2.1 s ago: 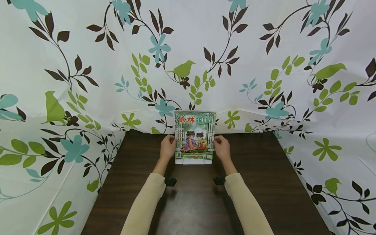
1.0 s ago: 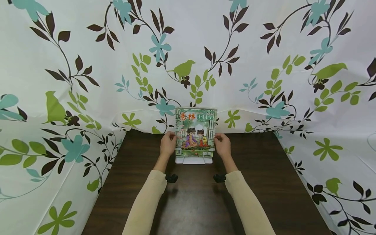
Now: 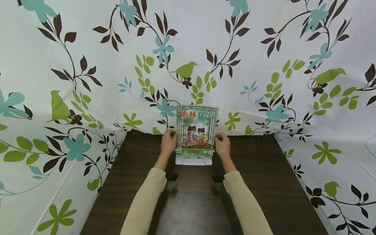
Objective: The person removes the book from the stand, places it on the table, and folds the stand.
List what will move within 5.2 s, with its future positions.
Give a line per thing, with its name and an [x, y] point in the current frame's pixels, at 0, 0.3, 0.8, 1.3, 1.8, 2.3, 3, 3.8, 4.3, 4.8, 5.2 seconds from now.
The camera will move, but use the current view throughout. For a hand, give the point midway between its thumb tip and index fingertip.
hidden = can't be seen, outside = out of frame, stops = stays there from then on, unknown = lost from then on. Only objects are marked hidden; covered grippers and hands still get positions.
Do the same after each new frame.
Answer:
green illustrated book: [196, 131] [196, 130] [196, 128] [197, 128] [197, 126] [197, 125] [199, 124] [205, 123] [208, 124] [213, 126] [217, 128]
left hand: [174, 134] [174, 134] [175, 132] [175, 131] [175, 129] [175, 129] [175, 126] [182, 124] [185, 125] [191, 127] [194, 128]
right hand: [214, 137] [214, 135] [215, 135] [215, 133] [215, 132] [215, 131] [216, 130] [223, 130] [226, 132] [232, 134] [235, 137]

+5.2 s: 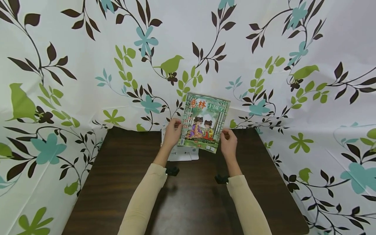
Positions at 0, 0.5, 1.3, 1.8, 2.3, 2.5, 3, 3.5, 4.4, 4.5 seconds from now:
green illustrated book: [203, 123] [209, 125] [219, 132] [223, 136] [225, 138] [225, 140] [230, 146] [233, 151] [234, 156] [233, 156]
left hand: [180, 124] [187, 126] [197, 131] [201, 134] [204, 136] [205, 138] [210, 143] [214, 147] [217, 151] [217, 151]
right hand: [221, 132] [227, 134] [237, 141] [241, 145] [244, 147] [244, 148] [248, 154] [252, 158] [254, 162] [254, 163]

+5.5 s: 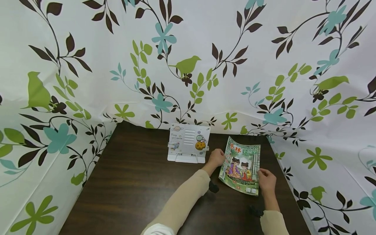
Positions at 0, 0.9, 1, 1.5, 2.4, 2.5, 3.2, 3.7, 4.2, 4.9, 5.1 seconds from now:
left hand: [223, 157] [222, 162] [221, 161] [221, 161] [221, 161] [221, 161] [221, 147] [209, 131] [192, 123] [185, 124] [183, 124]
right hand: [260, 173] [261, 176] [261, 177] [261, 175] [260, 177] [260, 176] [236, 166] [216, 161] [204, 160] [198, 160] [197, 161]

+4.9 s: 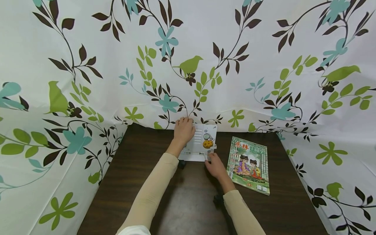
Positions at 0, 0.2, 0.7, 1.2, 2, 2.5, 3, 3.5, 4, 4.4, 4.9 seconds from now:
left hand: [191, 123] [189, 123] [188, 124] [188, 124] [183, 124] [183, 123] [181, 122] [179, 125] [178, 127] [178, 130] [177, 134]

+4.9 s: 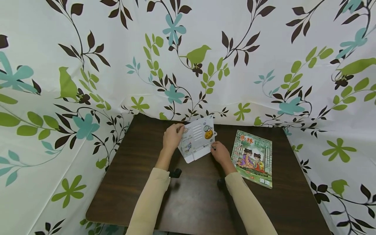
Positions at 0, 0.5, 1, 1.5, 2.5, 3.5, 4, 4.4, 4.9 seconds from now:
left hand: [182, 126] [183, 131] [185, 134] [186, 138] [190, 143] [192, 143] [186, 141] [185, 143] [191, 144]
right hand: [210, 148] [210, 147] [211, 145] [210, 144] [208, 142] [207, 138] [208, 131] [204, 129] [195, 128]

